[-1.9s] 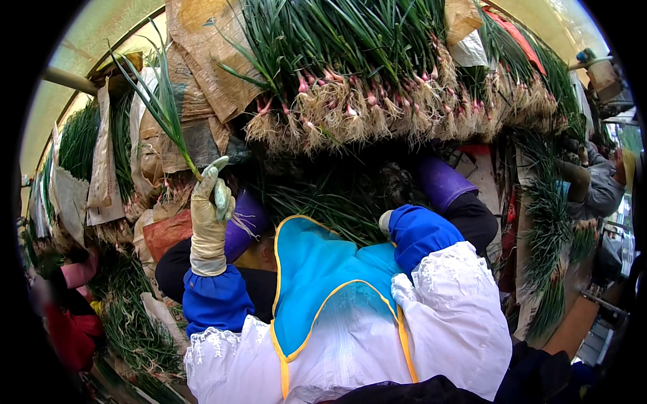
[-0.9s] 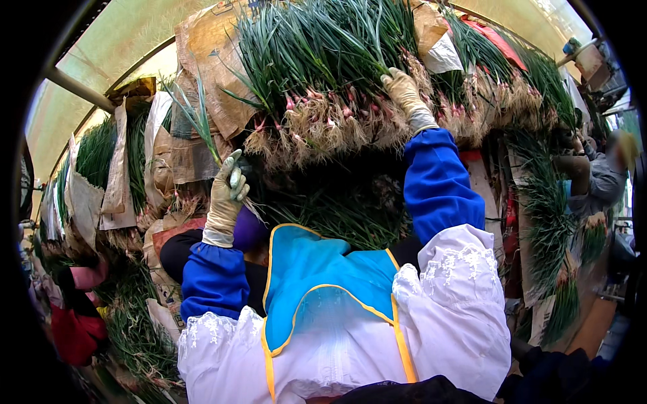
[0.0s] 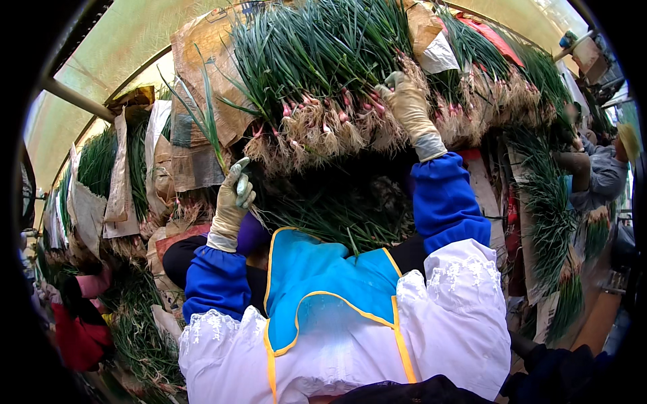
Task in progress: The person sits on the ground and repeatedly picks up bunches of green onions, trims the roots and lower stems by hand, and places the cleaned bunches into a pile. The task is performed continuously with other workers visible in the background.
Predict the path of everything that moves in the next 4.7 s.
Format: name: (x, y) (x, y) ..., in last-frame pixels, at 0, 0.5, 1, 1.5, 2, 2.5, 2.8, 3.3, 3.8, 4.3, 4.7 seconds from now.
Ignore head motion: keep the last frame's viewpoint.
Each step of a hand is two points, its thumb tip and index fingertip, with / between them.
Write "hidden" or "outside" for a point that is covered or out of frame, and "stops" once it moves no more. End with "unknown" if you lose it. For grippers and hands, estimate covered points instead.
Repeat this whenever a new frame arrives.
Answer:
bunch of green onions: (214, 141) (217, 138) (279, 116) (306, 131) (299, 135) (306, 129) (300, 136) (310, 140) (285, 132) (305, 126) (310, 132)
green onion with pink bulb: hidden (419, 39) (341, 74) (324, 118) (324, 120) hidden hidden hidden hidden hidden hidden
left hand: (234, 167)/(250, 158) (235, 164)/(248, 153) (304, 141)/(312, 138) (324, 156)/(328, 160) (322, 153)/(321, 157) (309, 149)/(321, 152) (305, 160)/(318, 169) (314, 168)/(318, 178) (308, 154)/(317, 151) (327, 156)/(333, 156) (331, 157)/(334, 163)
right hand: (383, 94)/(394, 89) (430, 62)/(422, 58) (362, 120)/(356, 117) (317, 133)/(320, 144) (323, 134)/(326, 137) (340, 134)/(345, 134) (337, 166)/(335, 168) (322, 131)/(324, 131) (354, 118)/(364, 121) (341, 144)/(341, 142) (333, 145)/(338, 146)

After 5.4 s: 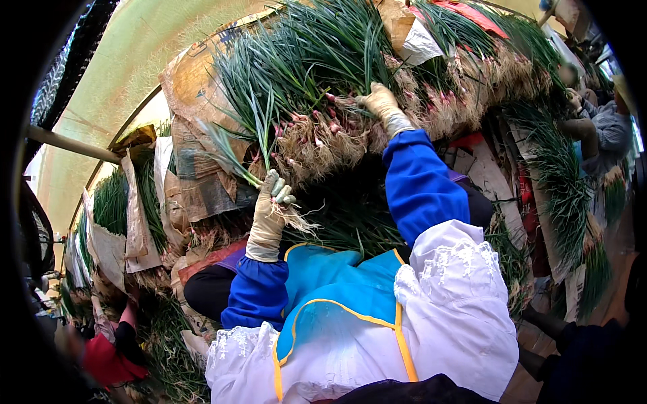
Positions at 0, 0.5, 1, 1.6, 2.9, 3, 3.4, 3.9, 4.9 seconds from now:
bunch of green onions: (255, 172) (270, 165) (319, 112) (293, 141) (332, 118) (327, 127) (315, 157) (294, 159) (256, 167)
clump of thin green onions: (369, 86) (402, 72) (361, 96) (457, 57) hidden hidden hidden hidden hidden
left hand: (264, 178)/(268, 185) (297, 171)/(302, 162) (349, 124)/(347, 124) (310, 157)/(316, 148) (358, 132)/(360, 132) (353, 145)/(353, 146) (340, 179)/(340, 179) (319, 175)/(319, 177) (276, 181)/(280, 178)
right hand: (349, 98)/(366, 82) (403, 60)/(388, 61) (344, 101)/(348, 99) (479, 39)/(473, 39) (521, 239)/(520, 237) (510, 225)/(512, 222) (332, 139)/(331, 141) (375, 128)/(370, 126) (380, 57)/(371, 65)

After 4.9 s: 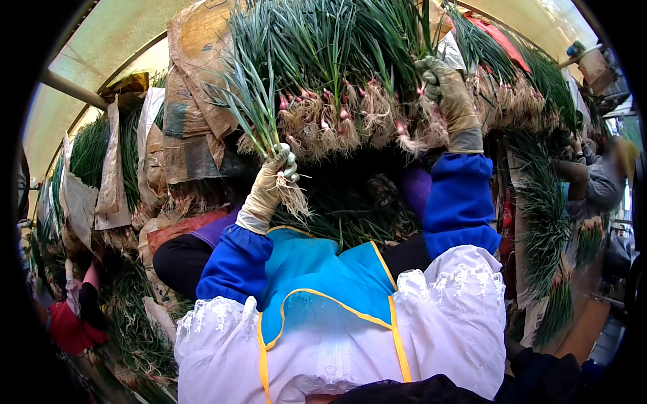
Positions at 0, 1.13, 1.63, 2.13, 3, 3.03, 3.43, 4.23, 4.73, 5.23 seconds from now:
bunch of green onions: (265, 131) (294, 141) (285, 141) (250, 156) (279, 152) (278, 152) (284, 153) (237, 146) (285, 153) (275, 158)
single green onion: hidden hidden (388, 101) (368, 122) (304, 141) (303, 141) hidden hidden hidden hidden
green onion leaf: hidden hidden hidden hidden (352, 124) (376, 117) hidden hidden hidden hidden
left hand: (283, 152)/(287, 150) (321, 159)/(318, 161) (315, 156)/(317, 157) (286, 174)/(285, 172) (305, 173)/(303, 174) (300, 171)/(298, 172) (295, 180)/(302, 175) (260, 163)/(268, 156) (314, 171)/(314, 170) (297, 173)/(296, 173)
right hand: (430, 59)/(417, 63) (321, 124)/(317, 124) (372, 110)/(396, 103) (368, 161)/(358, 168) (360, 149)/(347, 154) (370, 148)/(358, 152) (313, 157)/(301, 152) (339, 96)/(350, 94) (307, 146)/(309, 148) (293, 137)/(296, 132)

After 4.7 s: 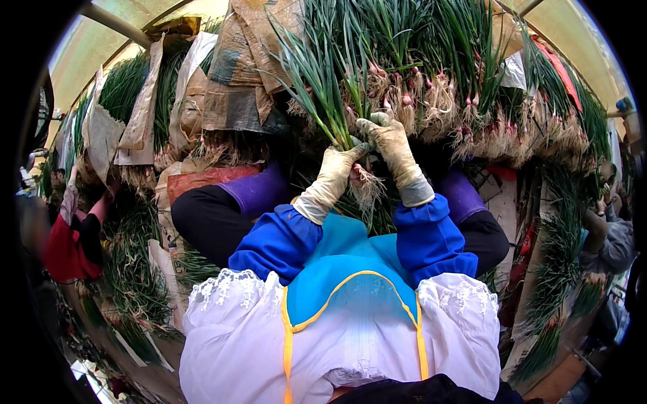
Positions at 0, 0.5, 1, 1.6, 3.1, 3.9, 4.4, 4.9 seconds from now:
bunch of green onions: (336, 123) (325, 126) (215, 119) (222, 117) (335, 136) (273, 118) (278, 128) (315, 104)
left hand: (362, 148)/(361, 147) (344, 146)/(343, 146) (237, 140)/(240, 136) (234, 132)/(239, 130) (357, 160)/(360, 157) (299, 138)/(302, 128) (288, 141)/(300, 126) (337, 126)/(346, 122)
right hand: (361, 121)/(362, 123) (350, 109)/(352, 104) (379, 197)/(379, 183) (368, 198)/(370, 198) (362, 181)/(366, 178) (416, 175)/(418, 173) (421, 157)/(421, 150) (506, 127)/(511, 120)

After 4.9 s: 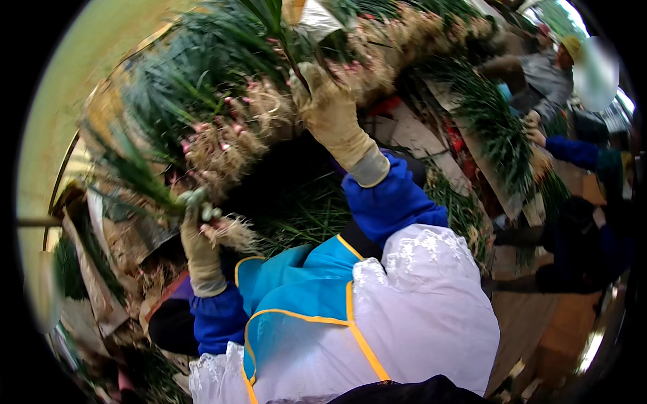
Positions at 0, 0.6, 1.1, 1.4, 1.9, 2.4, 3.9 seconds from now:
bunch of green onions: (164, 200) (195, 192) (185, 176) (187, 177) (183, 186) (177, 205) (164, 250)
left hand: (189, 202)/(193, 194) (225, 192)/(228, 190) (199, 185)/(204, 177) (201, 201)/(201, 190) (192, 207)/(195, 194) (177, 230)/(182, 213) (177, 262)/(179, 250)
right hand: (296, 86)/(296, 75) (220, 161)/(226, 160) (235, 136)/(232, 138) (200, 170)/(200, 182) (201, 175)/(198, 170) (185, 195)/(181, 181) (327, 236)/(329, 232)

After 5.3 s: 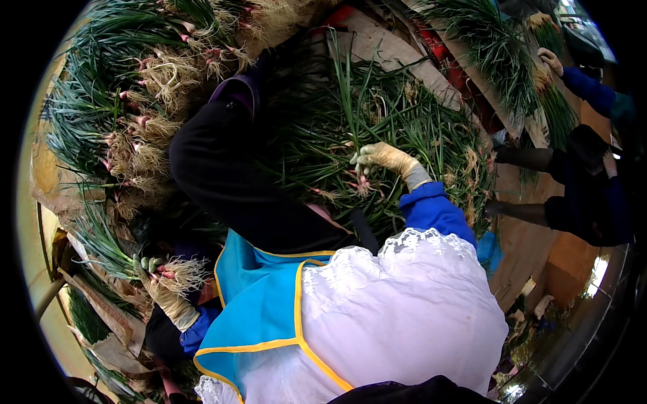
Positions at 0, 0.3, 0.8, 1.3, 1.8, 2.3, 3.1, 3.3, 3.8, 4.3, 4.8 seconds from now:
bunch of green onions: (123, 265) (122, 259) (121, 248) (118, 232) (106, 216) (48, 214) (84, 223) (115, 214) stops
handful of leaf trimmings: hidden hidden hidden (438, 143) (442, 161) hidden hidden hidden hidden hidden hidden
handful of untrimmed green onions: hidden hidden hidden hidden hidden hidden hidden (138, 39) (133, 13) (138, 15) outside
left hand: (147, 268)/(136, 251) (142, 261)/(141, 249) (149, 252)/(140, 240) (143, 227)/(137, 216) (130, 196)/(127, 187) (117, 180)/(117, 173) (94, 203)/(94, 188) (127, 198)/(129, 193) (121, 203)/(122, 195) (123, 200)/(122, 190) (124, 205)/(124, 198)
right hand: (361, 164)/(360, 161) (269, 174)/(256, 147) (272, 201)/(255, 189) (436, 185)/(456, 168) (435, 192)/(447, 181) (434, 110)/(445, 97) (148, 117)/(137, 96) (140, 76)/(150, 39) (121, 20)/(126, 17) (142, 28)/(147, 19) outside

